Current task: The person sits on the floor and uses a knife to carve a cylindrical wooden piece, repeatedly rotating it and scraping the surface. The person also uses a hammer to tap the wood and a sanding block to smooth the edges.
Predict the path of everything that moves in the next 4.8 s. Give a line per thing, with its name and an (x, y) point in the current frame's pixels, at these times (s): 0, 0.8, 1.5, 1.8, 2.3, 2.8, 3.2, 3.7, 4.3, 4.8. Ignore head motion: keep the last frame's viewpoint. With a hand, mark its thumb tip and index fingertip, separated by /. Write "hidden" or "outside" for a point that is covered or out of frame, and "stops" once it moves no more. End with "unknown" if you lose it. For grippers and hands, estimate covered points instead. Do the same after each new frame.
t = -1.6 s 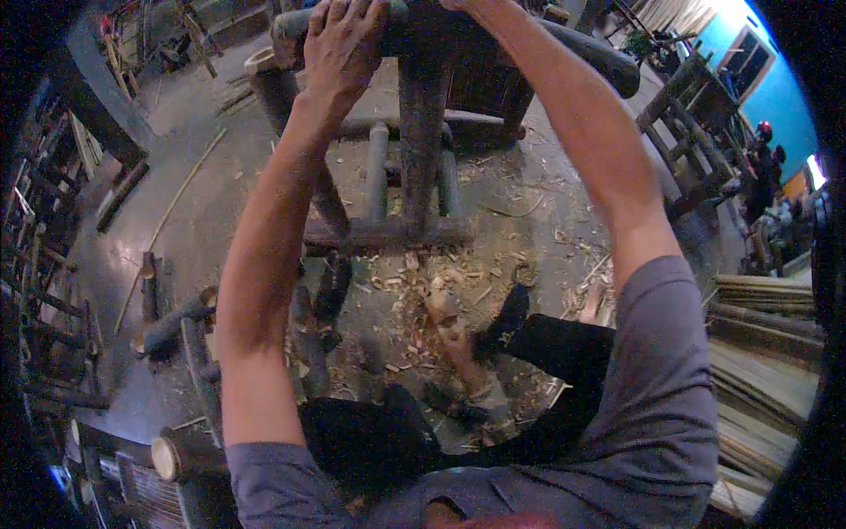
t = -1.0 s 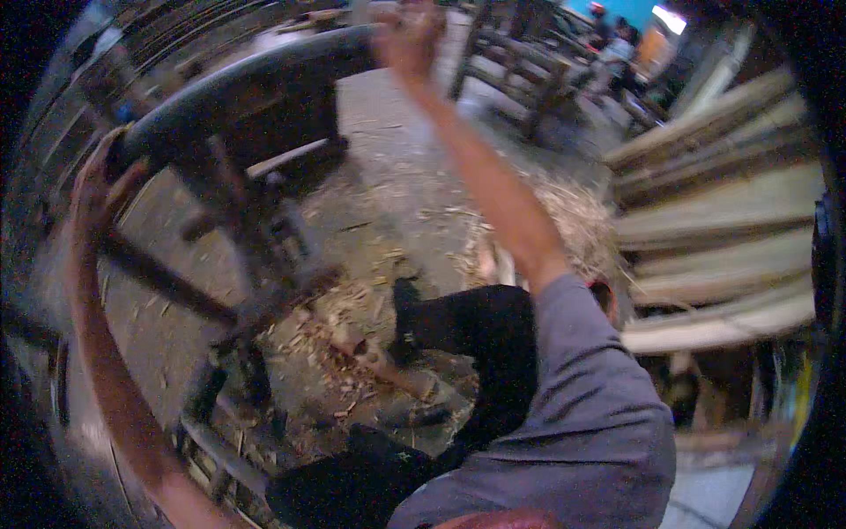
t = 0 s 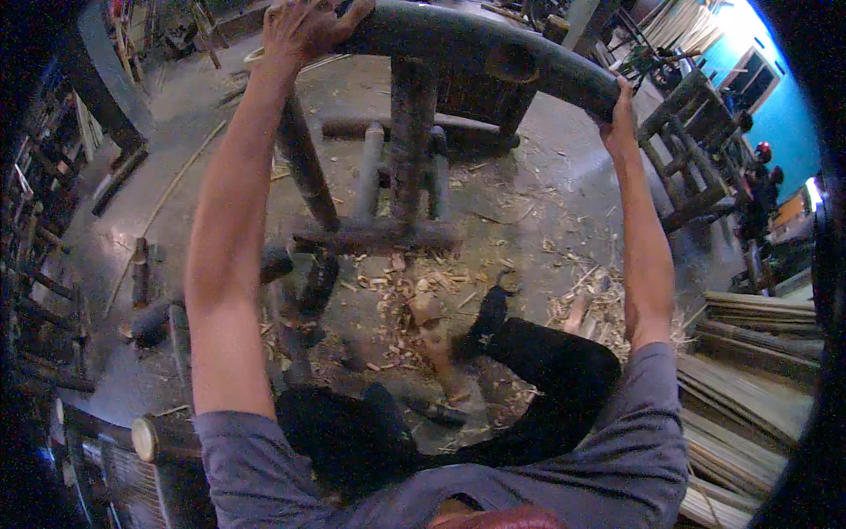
long dark bamboo pole with cut holes: (463, 42) (487, 20) (439, 309) (450, 325) (440, 316) (447, 317) (447, 311) (428, 287) (424, 305) (447, 306)
carving knife with curved black handle: (431, 407) (431, 407) (431, 407) (431, 407) (431, 407) (440, 405) (665, 394) (630, 413) (640, 413) (675, 380)
left hand: outside (335, 40)/outside (371, 335)/(366, 319) (397, 355)/(392, 326) (398, 356)/(386, 316) (399, 355)/(392, 321) (388, 347)/(384, 315) (372, 343)/(367, 305) (378, 348)/(370, 315) (403, 343)/(395, 306)
right hand: (622, 79)/(604, 76) (658, 51)/(642, 40) (524, 270)/(526, 285) (536, 308)/(525, 287) (440, 395)/(430, 388) (448, 418)/(440, 392) (669, 385)/(680, 363) (623, 413)/(631, 409) (637, 409)/(644, 402) (681, 369)/(672, 355)

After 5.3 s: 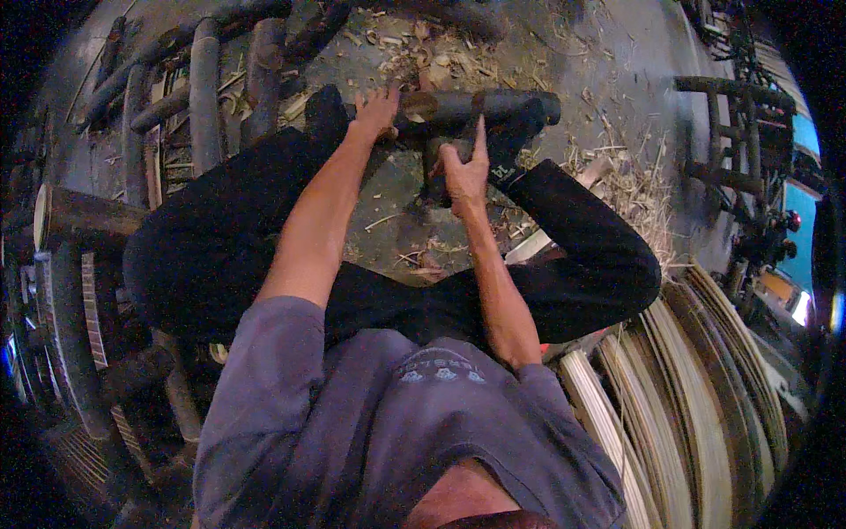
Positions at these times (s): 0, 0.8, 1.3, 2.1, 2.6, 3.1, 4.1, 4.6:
carving knife with curved black handle: (465, 152) (451, 153) (444, 157) (477, 113) (442, 146) (401, 142) (412, 128) (466, 100)
left hand: (394, 131)/(394, 88) (460, 121)/(448, 154) (466, 137)/(446, 157) (466, 90)/(464, 114) (428, 123)/(430, 146) (413, 115)/(389, 134) (432, 122)/(401, 124) (445, 81)/(456, 110)
right hand: (445, 149)/(477, 119) (437, 154)/(449, 121) (431, 161)/(447, 137) (472, 130)/(465, 115) (429, 169)/(418, 133) (374, 146)/(403, 111) (392, 118)/(423, 104) (452, 127)/(446, 116)

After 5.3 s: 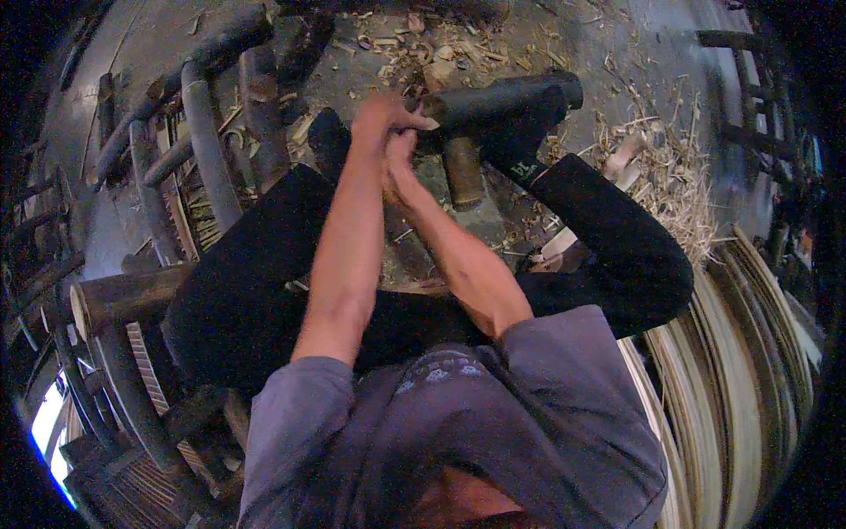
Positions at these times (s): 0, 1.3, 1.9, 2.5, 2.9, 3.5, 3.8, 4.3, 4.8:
long dark bamboo pole with cut holes: (452, 110) (457, 109) (458, 100) (539, 20) hidden hidden hidden hidden hidden
carving knife with curved black handle: (400, 145) (434, 190) (439, 209) (455, 227) stops
left hand: (428, 128)/(401, 122) (418, 101)/(402, 95) (407, 142)/(395, 91) outside unknown
right hand: (400, 120)/(410, 109) (429, 216)/(442, 171) (443, 211)/(449, 194) (622, 79)/outside unknown

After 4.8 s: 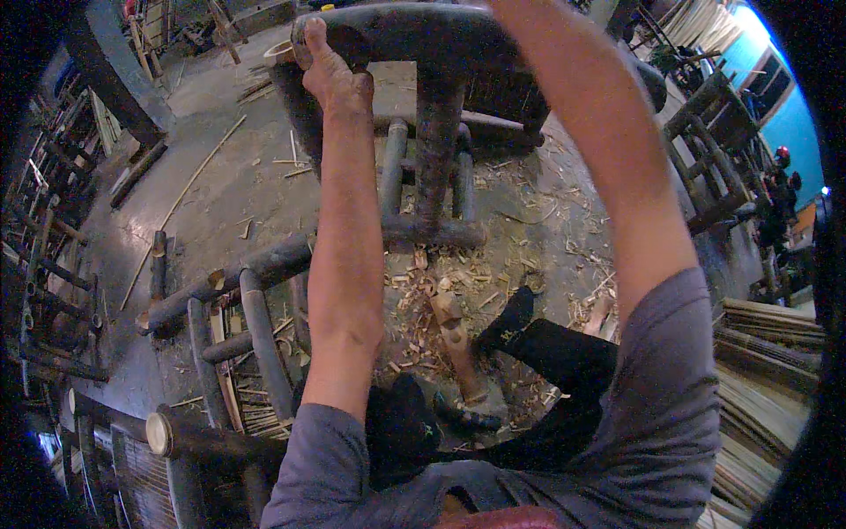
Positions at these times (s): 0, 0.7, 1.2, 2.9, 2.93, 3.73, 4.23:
long dark bamboo pole with cut holes: (463, 37) (466, 43) (470, 47) (492, 56) (491, 57) (497, 54) (494, 46)
left hand: (313, 19)/(327, 35) (306, 24)/(318, 29) (328, 18)/(330, 24) (390, 69)/(368, 56) (388, 68)/(368, 56) (387, 76)/(360, 60) (389, 69)/(361, 51)
right hand: outside outside outside (648, 78)/(636, 72) (649, 78)/(637, 72) (651, 79)/(639, 70) (658, 74)/(644, 63)

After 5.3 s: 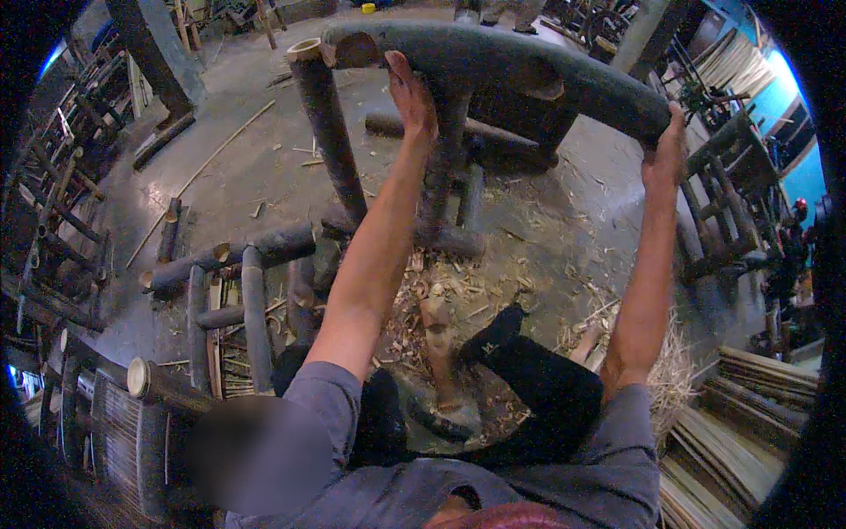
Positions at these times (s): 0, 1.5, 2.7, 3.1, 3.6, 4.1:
long dark bamboo pole with cut holes: (502, 63) (512, 61) (450, 303) (417, 332) (414, 341) (415, 340)
shorter dark bamboo piece with one hole: (301, 302) (301, 302) (301, 302) (301, 302) (292, 315) (277, 308)
left hand: (394, 55)/(410, 47) (395, 48)/(414, 48) (377, 285)/(384, 289) (349, 307)/(328, 324) (312, 318)/(279, 310) (276, 283)/(241, 284)
right hand: (674, 104)/(664, 96) (682, 114)/(673, 103) (553, 279)/(548, 290) (501, 298)/(508, 307) (488, 306)/(504, 312) (485, 297)/(491, 291)

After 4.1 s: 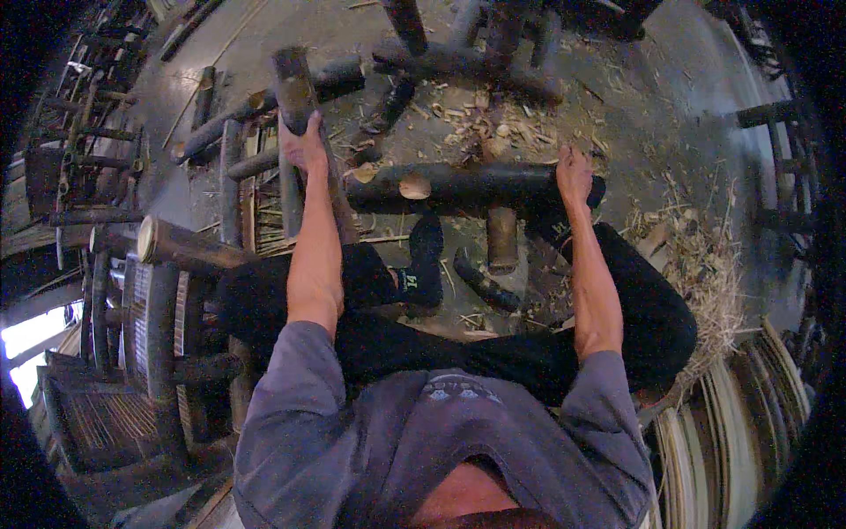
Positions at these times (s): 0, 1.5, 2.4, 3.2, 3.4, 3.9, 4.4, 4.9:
long dark bamboo pole with cut holes: (469, 184) (686, 267) (686, 267) (686, 267) (686, 267) (686, 267) (686, 267) hidden
shorter dark bamboo piece with one hole: (312, 145) (464, 181) (442, 179) stops
left hand: (311, 118)/(272, 126) (462, 197)/(477, 156) (468, 193)/(481, 155) (480, 194)/(483, 156) (481, 193)/(485, 156) (478, 187)/(483, 157) (472, 189)/(479, 155) (478, 182)/(481, 160)
right hand: (554, 147)/(561, 143) (656, 281)/(661, 291) (502, 236)/(525, 222) (486, 234)/(517, 219) (488, 234)/(521, 218) (485, 235)/(509, 230) (482, 233)/(503, 230) (484, 150)/(495, 145)

